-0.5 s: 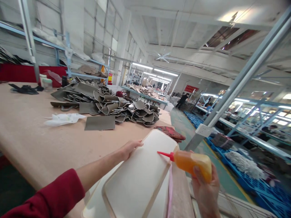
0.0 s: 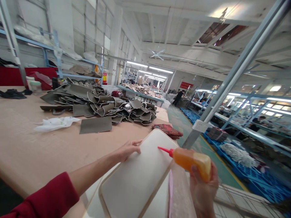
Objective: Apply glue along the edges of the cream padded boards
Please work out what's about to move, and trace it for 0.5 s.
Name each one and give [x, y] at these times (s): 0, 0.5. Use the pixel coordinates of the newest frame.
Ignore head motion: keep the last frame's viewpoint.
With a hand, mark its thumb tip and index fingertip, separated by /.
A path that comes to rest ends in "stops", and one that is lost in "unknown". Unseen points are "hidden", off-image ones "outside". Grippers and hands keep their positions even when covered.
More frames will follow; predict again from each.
amber glue bottle with red nozzle: [191, 162] [192, 171]
right hand: [190, 170]/[202, 161] [190, 178]/[203, 171]

